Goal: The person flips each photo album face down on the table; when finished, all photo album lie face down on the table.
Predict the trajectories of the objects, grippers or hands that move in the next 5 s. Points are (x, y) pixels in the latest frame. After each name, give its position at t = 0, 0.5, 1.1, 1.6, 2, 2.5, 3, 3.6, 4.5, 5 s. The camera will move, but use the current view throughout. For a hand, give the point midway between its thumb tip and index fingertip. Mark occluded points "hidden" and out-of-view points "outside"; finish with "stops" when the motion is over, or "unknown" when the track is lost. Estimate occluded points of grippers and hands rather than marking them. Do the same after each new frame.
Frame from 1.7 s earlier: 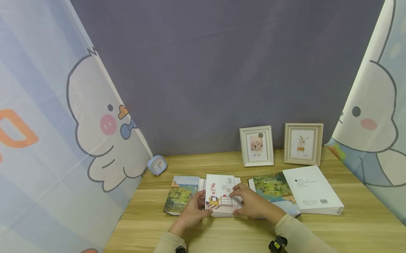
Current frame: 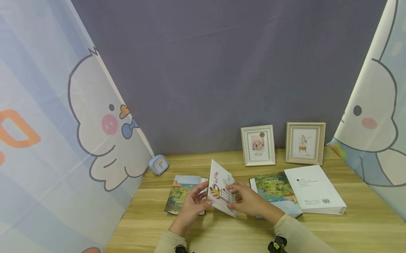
white illustrated photo album with pink spine: (222, 188) (222, 188) (224, 187) (229, 186) (231, 187) (234, 189) (234, 190) (234, 191) stops
left hand: (209, 195) (211, 194) (218, 193) (224, 194) (225, 198) (227, 203) (226, 208) stops
right hand: (225, 200) (224, 196) (227, 191) (234, 188) (238, 188) (245, 192) (250, 194) (250, 200) (248, 204) (247, 205)

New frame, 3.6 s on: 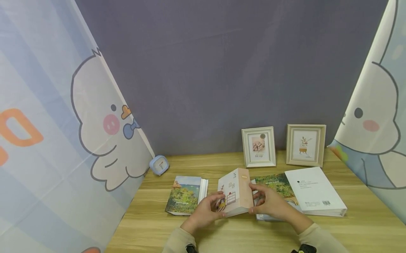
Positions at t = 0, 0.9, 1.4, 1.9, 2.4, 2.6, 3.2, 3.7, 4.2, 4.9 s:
left hand: (227, 210) (225, 210) (224, 210) (224, 211) (226, 211) (226, 211) (228, 212) (228, 212) (225, 210) (199, 197)
right hand: (251, 201) (248, 205) (248, 206) (249, 208) (250, 211) (250, 213) (250, 215) (250, 215) (250, 211) (232, 201)

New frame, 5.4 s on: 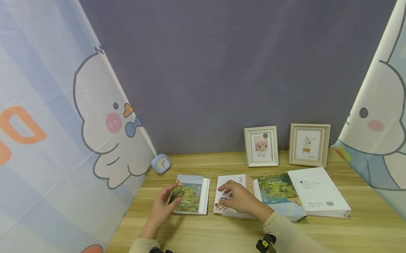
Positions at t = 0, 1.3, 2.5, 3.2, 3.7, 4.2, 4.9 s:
left hand: (176, 195) (167, 201) (165, 203) (166, 200) (168, 199) (171, 198) (176, 197)
right hand: (218, 200) (196, 213) (195, 217) (193, 213) (192, 211) (191, 209) (191, 204)

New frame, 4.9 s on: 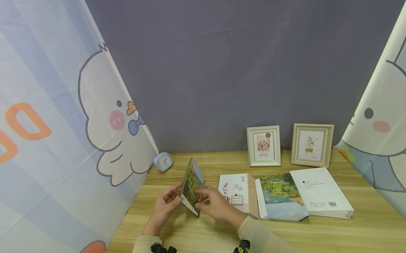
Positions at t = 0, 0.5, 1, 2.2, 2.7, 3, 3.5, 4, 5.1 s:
small landscape-cover photo album with green spine: (192, 187) (194, 186) (197, 186) (202, 186) (202, 187) (201, 189) (199, 191) (197, 193) (195, 196)
left hand: (179, 195) (183, 198) (188, 196) (196, 199) (194, 203) (193, 205) (190, 208) (188, 210) (188, 212)
right hand: (193, 202) (194, 197) (198, 195) (206, 189) (208, 191) (210, 192) (209, 199) (206, 207) (205, 213)

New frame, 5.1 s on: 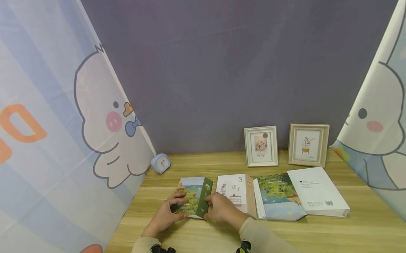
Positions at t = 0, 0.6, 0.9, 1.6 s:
left hand: (187, 213) (187, 213) (188, 212) (190, 199)
right hand: (204, 214) (204, 215) (204, 214) (218, 202)

